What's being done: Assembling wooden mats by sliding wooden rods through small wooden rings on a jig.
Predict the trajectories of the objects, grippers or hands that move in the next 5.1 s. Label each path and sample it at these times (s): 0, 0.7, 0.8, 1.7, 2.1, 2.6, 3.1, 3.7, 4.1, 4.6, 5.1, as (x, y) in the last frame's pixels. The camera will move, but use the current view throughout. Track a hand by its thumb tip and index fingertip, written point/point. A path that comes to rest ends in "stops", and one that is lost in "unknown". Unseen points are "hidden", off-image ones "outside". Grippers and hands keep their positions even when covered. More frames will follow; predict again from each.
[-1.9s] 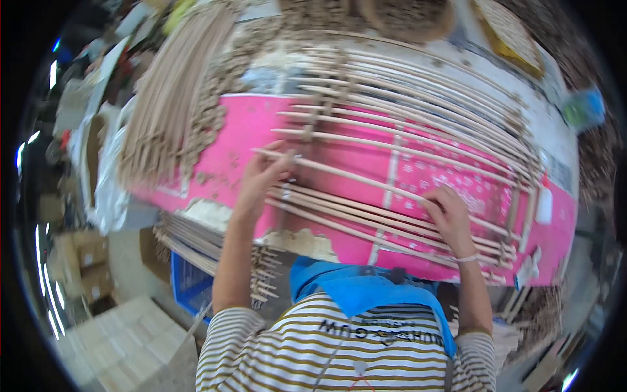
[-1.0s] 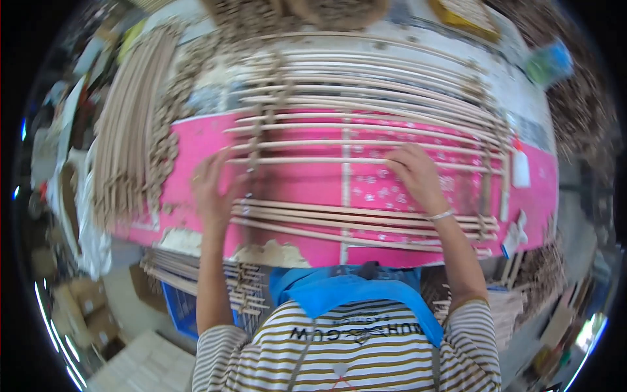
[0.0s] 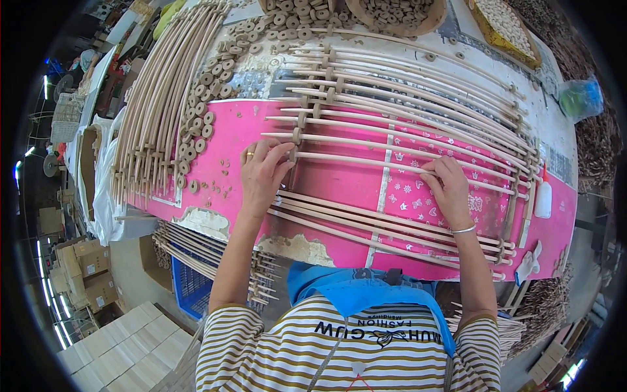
wooden rod with ball end: (400, 168) (399, 147) stops
wooden rod with ball end: (389, 218) (389, 218) (389, 218) (389, 218) (386, 214) (384, 198) (385, 194) (395, 182) (407, 171) (400, 172) (396, 169)
small brown wooden ring: (293, 154) (297, 135) (297, 136) stops
small brown wooden ring: hidden hidden hidden (224, 89) (233, 157) (239, 169) (260, 169) (267, 162) (287, 153) (298, 158) (293, 157)
left hand: (290, 164)/(290, 145) (240, 154)/(228, 135) (233, 156)/(222, 139) (227, 94)/(228, 84) (232, 159)/(233, 144) (229, 170)/(238, 155) (261, 167)/(232, 146) (263, 161)/(235, 137) (282, 154)/(259, 127) (293, 172)/(294, 144) (292, 168)/(294, 147)
right hand: (424, 175)/(429, 170) (444, 152)/(446, 148) (442, 152)/(445, 148) (424, 205)/(425, 197) (413, 223)/(417, 218) (421, 212)/(423, 209) (416, 208)/(421, 201) (411, 190)/(418, 186) (426, 177)/(430, 174) (427, 183)/(433, 174) (428, 178)/(431, 172)

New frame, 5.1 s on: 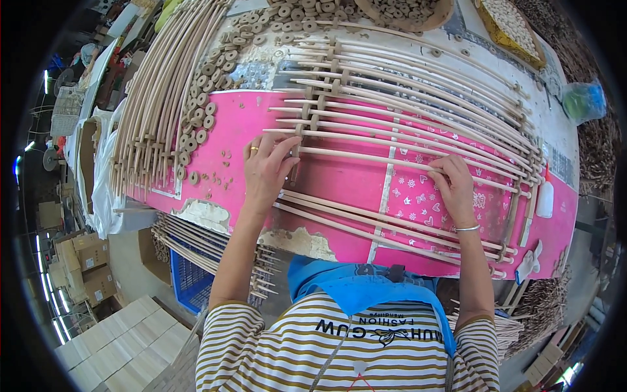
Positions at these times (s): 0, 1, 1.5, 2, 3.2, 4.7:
wooden rod with ball end: (391, 220) (390, 217) (389, 218) (391, 190) (388, 182) (396, 175)
small brown wooden ring: hidden (212, 120) (213, 123) (247, 149) (280, 164) (290, 165)
left hand: (295, 160)/(296, 139) (214, 128)/(208, 112) (218, 128)/(211, 121) (238, 150)/(248, 142) (270, 167)/(277, 165) (287, 176)/(285, 158)
right hand: (431, 173)/(435, 167) (418, 231)/(422, 222) (420, 227)/(423, 223) (426, 207)/(428, 204) (420, 191)/(423, 188) (423, 184)/(427, 177)

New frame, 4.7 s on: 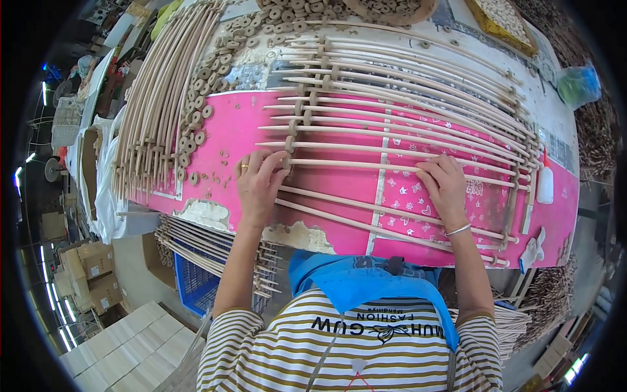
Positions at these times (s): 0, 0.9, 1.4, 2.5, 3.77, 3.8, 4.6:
wooden rod with ball end: (387, 210) (386, 208) (383, 200) (376, 189) (401, 181) (401, 181) (390, 184)
small brown wooden ring: (199, 102) (207, 111) (211, 120) (251, 169) (286, 168) (290, 169) (283, 179)
left hand: (284, 172)/(282, 153) (212, 120)/(207, 106) (219, 124)/(216, 116) (245, 170)/(254, 166) (263, 182)/(260, 170) (268, 182)/(263, 166) (281, 188)/(281, 167)
right hand: (419, 173)/(423, 167) (414, 217)/(418, 213) (418, 213)/(421, 208) (415, 201)/(418, 196) (416, 187)/(421, 179) (420, 189)/(424, 180) (416, 190)/(421, 184)

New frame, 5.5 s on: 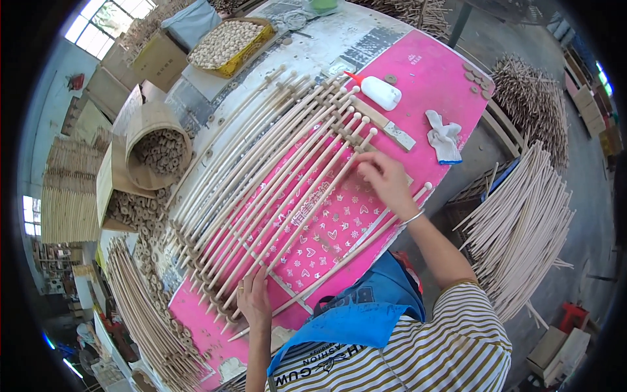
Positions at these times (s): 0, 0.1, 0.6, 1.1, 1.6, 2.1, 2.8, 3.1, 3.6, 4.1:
wooden rod with ball end: (310, 215) (307, 214) (308, 211) (308, 212) (313, 212) (289, 243) (282, 258) stops
wooden rod with ball end: (333, 269) (333, 269) (333, 269) (333, 269) (333, 269) (333, 269) (327, 278) (327, 271) (314, 259) (308, 259)
small brown wooden ring: hidden hidden hidden hidden hidden hidden hidden (188, 332) (190, 330) (206, 332)
left hand: (265, 283)/(261, 268) (263, 284)/(261, 269) (260, 283)/(261, 273) (263, 279)/(261, 270) (266, 277)/(264, 267) (273, 273)/(269, 256) (219, 343)/(212, 338) (207, 345)/(195, 342) (195, 328)/(187, 330) (201, 335)/(203, 323)
right hand: (360, 167)/(358, 160) (372, 156)/(369, 152) (366, 144)/(355, 145) (360, 145)/(369, 161) (375, 154)/(375, 156) (386, 155)/(382, 154) (345, 269)/(334, 260) (341, 262)/(336, 258) (332, 249)/(329, 244) (329, 245)/(325, 241)

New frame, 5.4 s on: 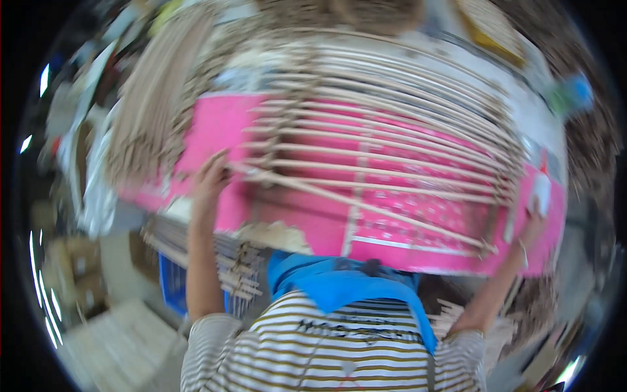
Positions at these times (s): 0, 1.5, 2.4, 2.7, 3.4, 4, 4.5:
wooden rod with ball end: (365, 207) (383, 199) (376, 213) (363, 212) (378, 205) (373, 201) (371, 206)
small brown wooden ring: (221, 165) (234, 162) (230, 154) (218, 160) (231, 163) (251, 175) (245, 181)
white glue bottle with red nozzle: (540, 192) (331, 179) (546, 198) (535, 194) (538, 199) stops
left hand: (228, 155)/(233, 144) (238, 159)/(245, 148) (231, 153)/(235, 140) (217, 155)/(220, 142) (226, 159)/(237, 147) (246, 176)/(256, 166) (245, 185)/(250, 173)
right hand: (535, 206)/(538, 200) (344, 193)/(352, 161) (543, 205)/(550, 206) (533, 196)/(545, 202) (414, 229)/(414, 222) (408, 222)/(409, 211) (395, 220)/(400, 214)

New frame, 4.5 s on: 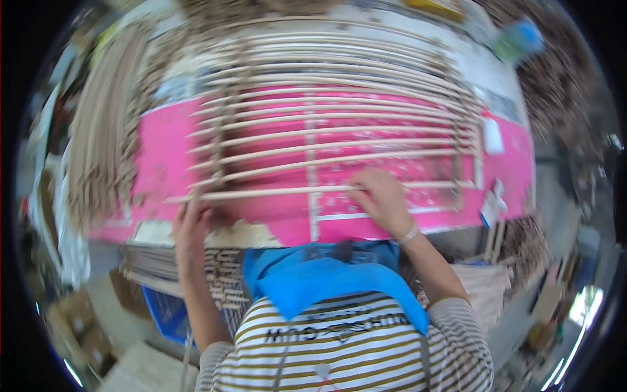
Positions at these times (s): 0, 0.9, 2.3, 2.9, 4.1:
wooden rod with ball end: (328, 188) (334, 179) (368, 179) (373, 169) (374, 181)
small brown wooden ring: (196, 197) (226, 188) (226, 192) hidden hidden
left hand: (197, 201)/(200, 188) (219, 204)/(208, 179) (239, 201)/(233, 178) (279, 187)/(289, 176) (281, 193)/(291, 183)
right hand: (351, 192)/(354, 186) (369, 182)/(372, 177) (351, 187)/(356, 175) (454, 188)/(452, 181) (460, 204)/(459, 197)

